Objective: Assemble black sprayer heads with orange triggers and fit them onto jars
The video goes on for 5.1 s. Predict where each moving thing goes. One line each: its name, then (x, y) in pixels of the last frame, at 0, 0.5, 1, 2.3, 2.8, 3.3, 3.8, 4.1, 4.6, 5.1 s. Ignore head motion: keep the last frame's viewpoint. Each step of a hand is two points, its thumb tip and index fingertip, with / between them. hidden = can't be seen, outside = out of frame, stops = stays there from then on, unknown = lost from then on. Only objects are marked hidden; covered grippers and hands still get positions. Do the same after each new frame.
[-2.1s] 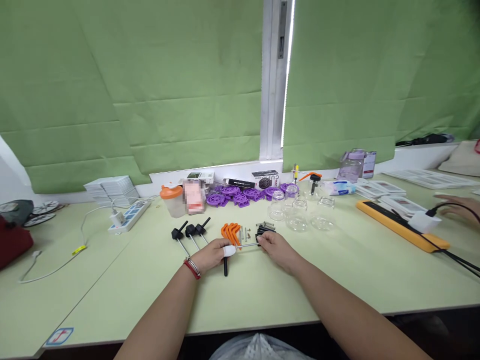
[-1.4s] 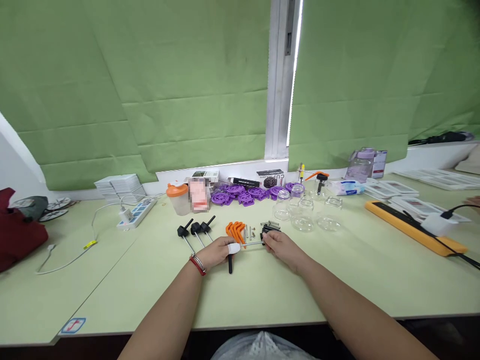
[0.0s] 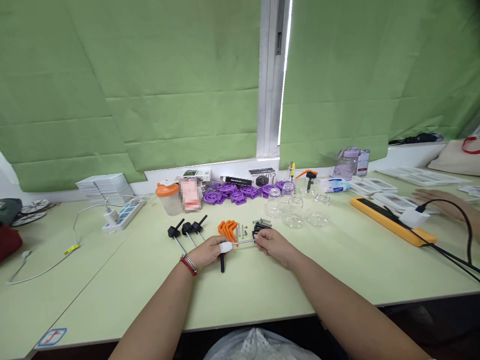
black sprayer head with metal rod: (223, 246) (223, 246) (223, 246) (224, 246) (224, 246) (224, 247) (223, 246) (223, 246) (221, 242) (220, 228)
left hand: (235, 245)/(228, 250) (235, 245)/(228, 251) (236, 245)/(227, 251) (234, 245)/(227, 252) (234, 244)/(228, 251) (234, 245)/(227, 251) (234, 244)/(227, 251) (234, 244)/(228, 252) (230, 235)/(228, 244) (220, 224)/(221, 225)
right hand: (253, 236)/(260, 245) (253, 235)/(258, 241) (254, 235)/(260, 244) (254, 235)/(258, 243) (254, 238)/(259, 244) (254, 236)/(259, 246) (253, 238)/(257, 243) (253, 239)/(258, 244) (251, 234)/(255, 239) (232, 233)/(234, 236)

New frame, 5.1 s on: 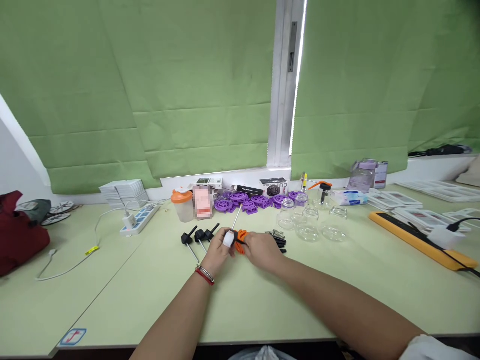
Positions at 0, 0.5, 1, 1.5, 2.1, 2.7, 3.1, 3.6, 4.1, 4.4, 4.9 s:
black sprayer head with metal rod: (234, 236) (257, 217) (257, 218) (252, 216) stops
black sprayer head with metal rod: (209, 235) (209, 235) (214, 231) (218, 229) (228, 230) (223, 234) (225, 237) (232, 247) (237, 254) stops
left hand: (234, 233)/(235, 234) (206, 241)/(213, 234) (212, 245)/(219, 244) (216, 234)/(225, 232) (227, 232)/(226, 220) (231, 235)/(223, 234) (233, 237)/(228, 235) (242, 248)/(240, 250) (246, 264)/(242, 259) stops
right hand: (245, 243)/(247, 245) (264, 227)/(264, 225) (265, 226)/(266, 225) (253, 223)/(255, 229) (245, 225)/(243, 232) (260, 237)/(257, 238) (263, 236)/(260, 238) (271, 234)/(271, 233) (269, 249)/(270, 250) stops

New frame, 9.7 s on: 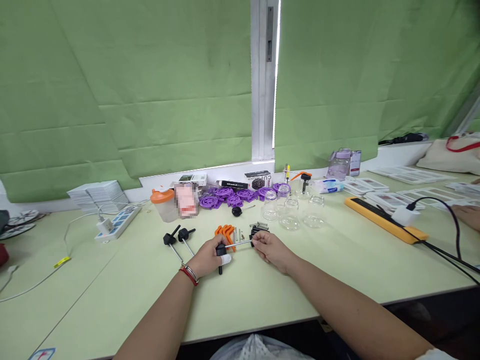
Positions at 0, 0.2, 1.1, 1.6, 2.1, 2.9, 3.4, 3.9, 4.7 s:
black sprayer head with metal rod: (221, 250) (221, 250) (222, 252) (222, 252) (222, 252) (217, 244) (217, 222) (228, 217) (243, 210)
black sprayer head with metal rod: (184, 235) (184, 235) (184, 235) (184, 235) (184, 235) (184, 235) (184, 235) (185, 233) (195, 235)
left hand: (230, 257)/(227, 249) (230, 257)/(227, 248) (232, 259)/(227, 255) (232, 259)/(228, 255) (233, 260)/(231, 255) (228, 245)/(224, 243) (206, 228)/(200, 219) (188, 236)/(189, 227) (199, 236)/(198, 228)
right hand: (251, 241)/(255, 243) (251, 239)/(257, 244) (251, 242)/(255, 243) (251, 240)/(255, 244) (251, 238)/(256, 251) (244, 243)/(248, 254) (227, 231)/(230, 237) unknown

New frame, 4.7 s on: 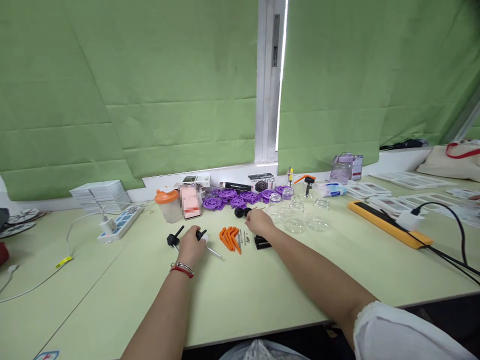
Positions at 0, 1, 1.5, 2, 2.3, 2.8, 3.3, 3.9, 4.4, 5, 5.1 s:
black sprayer head with metal rod: (199, 236) (210, 234) (214, 240) (215, 241) (218, 247) (225, 253) stops
left hand: (204, 237)/(202, 229) (220, 233)/(216, 226) (225, 240)/(218, 241) (226, 242)/(218, 243) (229, 250)/(223, 251) (237, 255)/(233, 259) stops
right hand: (247, 224)/(248, 223) (236, 229)/(235, 237) (249, 235)/(250, 237) (249, 238)/(251, 240) (252, 230)/(253, 233) (261, 249)/(262, 246) (260, 248)/(261, 245) (258, 246)/(261, 248) (259, 246)/(261, 250) (259, 244)/(266, 254) (258, 243)/(265, 254)

